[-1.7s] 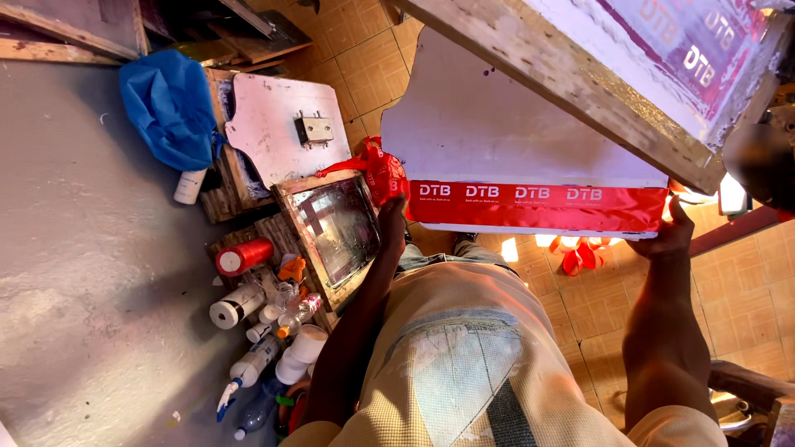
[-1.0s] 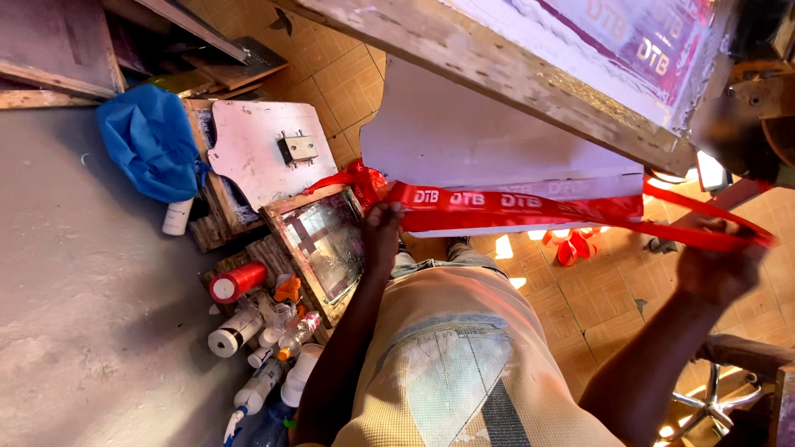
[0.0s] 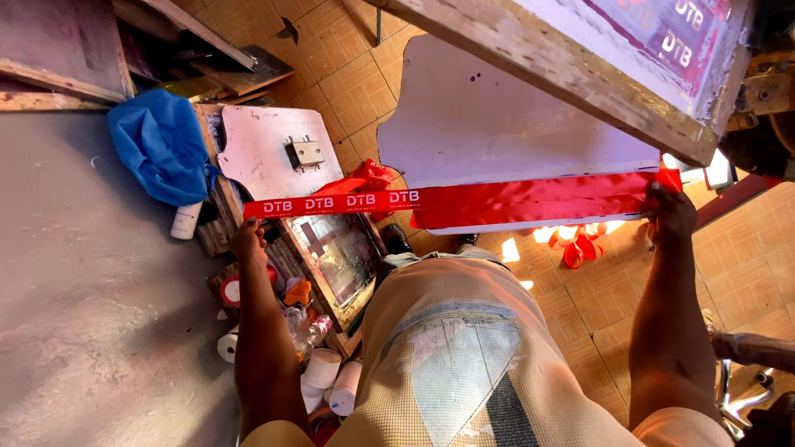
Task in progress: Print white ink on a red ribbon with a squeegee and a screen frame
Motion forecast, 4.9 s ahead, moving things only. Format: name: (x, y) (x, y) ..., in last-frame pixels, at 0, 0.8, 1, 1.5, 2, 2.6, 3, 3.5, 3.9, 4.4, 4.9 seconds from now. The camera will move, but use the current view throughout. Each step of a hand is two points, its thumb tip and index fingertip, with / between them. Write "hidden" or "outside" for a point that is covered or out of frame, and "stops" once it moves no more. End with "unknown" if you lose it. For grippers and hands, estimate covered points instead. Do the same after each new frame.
red ribbon: (466, 196) (461, 198) (462, 197) (464, 199) (463, 197) (493, 194) (504, 192) (511, 195) (511, 195) hidden hidden
wooden screen printing frame: (602, 52) (602, 52) (602, 52) (602, 52) (602, 52) (602, 52) (602, 52) (551, 28) (549, 9) (558, 66) (521, 138)
black-handled squeegee: hidden hidden hidden hidden hidden hidden hidden outside outside outside (743, 95)
left hand: (255, 217)/(259, 219) (250, 219)/(253, 222) (251, 217)/(253, 220) (255, 219)/(257, 221) (256, 217)/(258, 221) (404, 209)/(395, 191) (426, 215)/(418, 191) (438, 228)/(434, 233) (439, 220)/(441, 230) (315, 186)/(371, 191) (368, 250)/(371, 276)
right hand: (650, 180)/(661, 192) (654, 178)/(660, 190) (653, 179)/(661, 190) (653, 179)/(663, 192) (651, 177)/(662, 191) (519, 205)/(533, 192) (572, 198)/(587, 182) (588, 147)/(653, 136) (630, 140)/(635, 135) (641, 253)/(641, 245) (730, 106)/(779, 93)

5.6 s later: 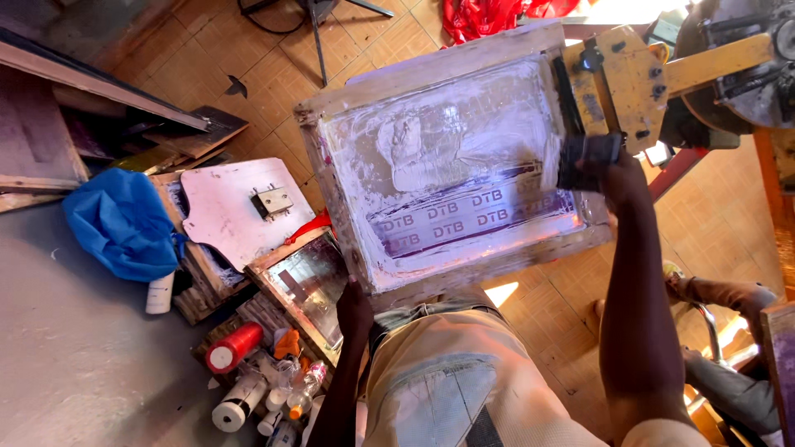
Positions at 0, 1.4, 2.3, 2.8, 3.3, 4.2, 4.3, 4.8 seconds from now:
wooden screen printing frame: (453, 168) (456, 165) (461, 163) (454, 163) (454, 163) (455, 163) (457, 166) (482, 153)
black-handled squeegee: (584, 163) (355, 234) (485, 196) (345, 232) (486, 175) (612, 85) stops
left hand: (350, 276)/(360, 283) (358, 267)/(371, 267) (360, 266)/(371, 268) (357, 266)/(372, 274) (359, 269)/(370, 275) (353, 272)/(364, 285) (351, 277)/(363, 290) (331, 275)/(341, 294)
right hand: (570, 167)/(581, 154) (377, 249)/(379, 236) (510, 210)/(517, 209) (379, 246)/(384, 236) (516, 184)/(529, 177) (528, 183)/(537, 178) (498, 230)/(505, 231) (487, 293)/(494, 295)

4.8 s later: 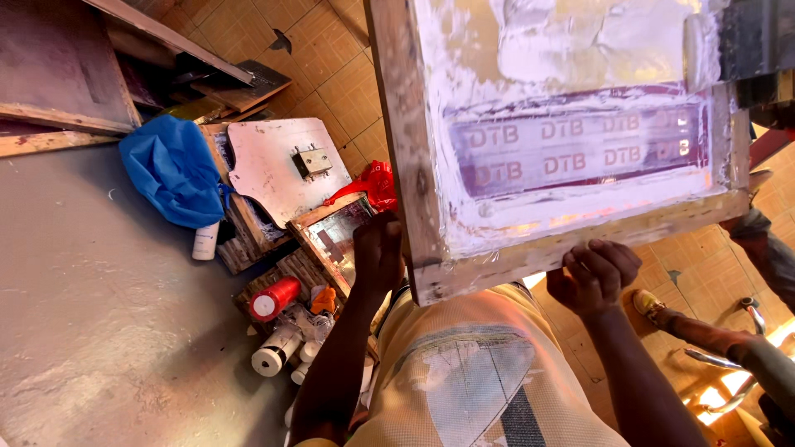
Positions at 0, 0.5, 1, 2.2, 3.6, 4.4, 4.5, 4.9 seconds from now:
red ribbon: hidden hidden hidden (456, 215) (566, 211) (472, 200) (471, 200) (459, 200)
wooden screen printing frame: (565, 106) (575, 90) (586, 89) (600, 72) stops
left hand: (395, 223)/(401, 245) (435, 223)/(440, 229) (435, 223)/(444, 224) (430, 223)/(431, 222) (372, 220)/(371, 219) (280, 244)/(284, 241) (282, 244)/(289, 243) (275, 243)/(282, 239)
right hand: (555, 257)/(563, 260) (576, 216)/(581, 219) (602, 198)/(614, 199) (678, 175)/(684, 178) (763, 211)/(766, 199) (681, 176)/(696, 153) (677, 177)/(691, 165) (673, 172)/(683, 163)

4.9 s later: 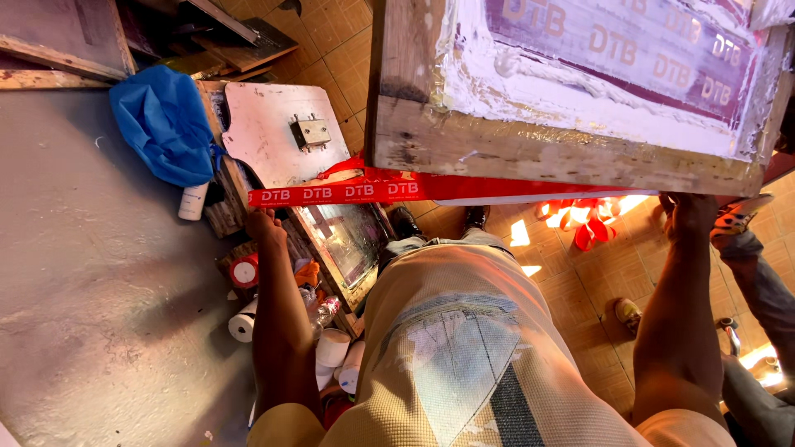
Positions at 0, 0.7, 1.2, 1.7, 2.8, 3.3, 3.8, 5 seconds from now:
red ribbon: hidden hidden hidden hidden hidden hidden (504, 183) (534, 184)
red ribbon: (447, 189) (439, 190) (368, 190) (332, 182) hidden hidden (528, 219) (528, 219)
wooden screen printing frame: (584, 72) (584, 72) (584, 72) (584, 72) (584, 72) (584, 72) (565, 94) (672, 84)
left hand: (257, 210)/(264, 207) (253, 208)/(261, 204) (256, 209)/(263, 205) (261, 202)/(265, 200) (396, 168)/(393, 169) (392, 180)/(397, 189) (393, 190)/(406, 192) (419, 198)/(425, 204)
right hand: (670, 184)/(682, 177) (679, 186)/(687, 179) (684, 182)/(697, 181) (697, 181)/(705, 179) (610, 172)/(606, 167) (633, 235)/(619, 197) (668, 186)/(658, 182) (733, 213)/(740, 212)

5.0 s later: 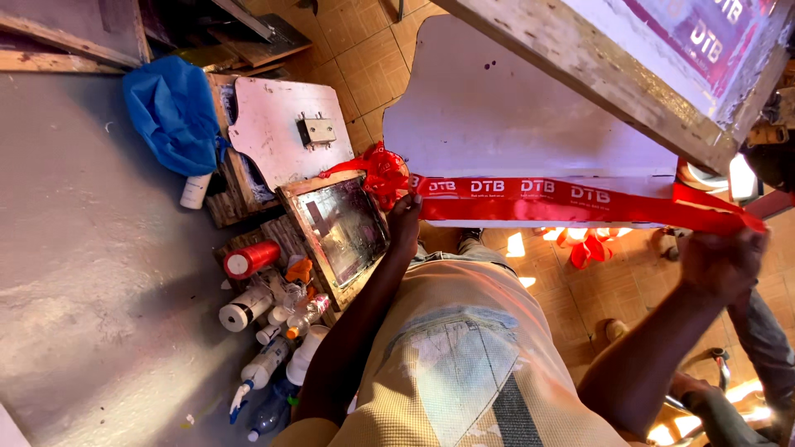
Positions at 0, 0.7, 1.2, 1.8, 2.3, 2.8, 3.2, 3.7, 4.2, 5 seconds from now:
red ribbon: (534, 190) (490, 191) (471, 193) (467, 192) (472, 192) (470, 194) (467, 195) (465, 193) (543, 191) (530, 200)
wooden screen printing frame: (658, 56) (658, 56) (658, 56) (658, 56) (658, 56) (658, 56) (658, 56) (658, 56) (658, 56) outside
left hand: (418, 196)/(424, 202) (281, 191)/(285, 193) (249, 198)/(256, 199) (252, 194)/(256, 196) (255, 203)/(258, 206) (252, 200)/(256, 202) (256, 203)/(258, 204) (268, 200)/(267, 202) (461, 218)/(468, 193) (429, 223)/(413, 238)
right hand: (734, 235)/(741, 234) (716, 197)/(722, 206) (673, 197)/(680, 200) (674, 193)/(682, 197) (671, 190)/(681, 199) (668, 191)/(674, 195) (666, 190)/(677, 200) (663, 186)/(680, 205) (497, 211)/(498, 198) (659, 114)/(666, 108)

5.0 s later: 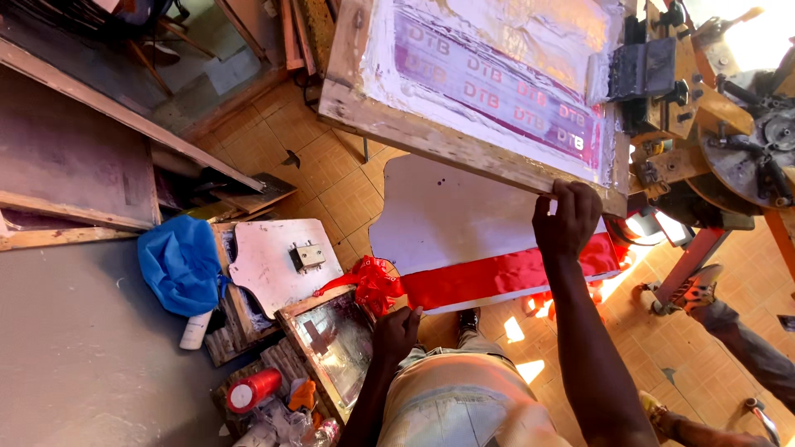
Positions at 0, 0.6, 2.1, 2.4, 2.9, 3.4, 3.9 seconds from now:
wooden screen printing frame: (484, 75) (502, 142) (473, 220) (458, 224) (469, 231) (465, 225) (459, 220)
black-handled squeegee: (636, 72) (636, 72) (494, 241) (534, 238) (449, 250) (431, 240) (515, 233)
left hand: (418, 308)/(407, 327) (333, 287)/(367, 282) (380, 315)/(386, 320) (379, 313)/(385, 315) (388, 318)/(387, 313) (388, 312)/(390, 315) (381, 306)/(376, 299)
right hand: (555, 191)/(555, 186) (538, 312)/(550, 288) (511, 274)/(519, 252) (571, 254)/(578, 249) (486, 276)/(488, 274) (473, 268)/(476, 267) (553, 241)/(571, 249)

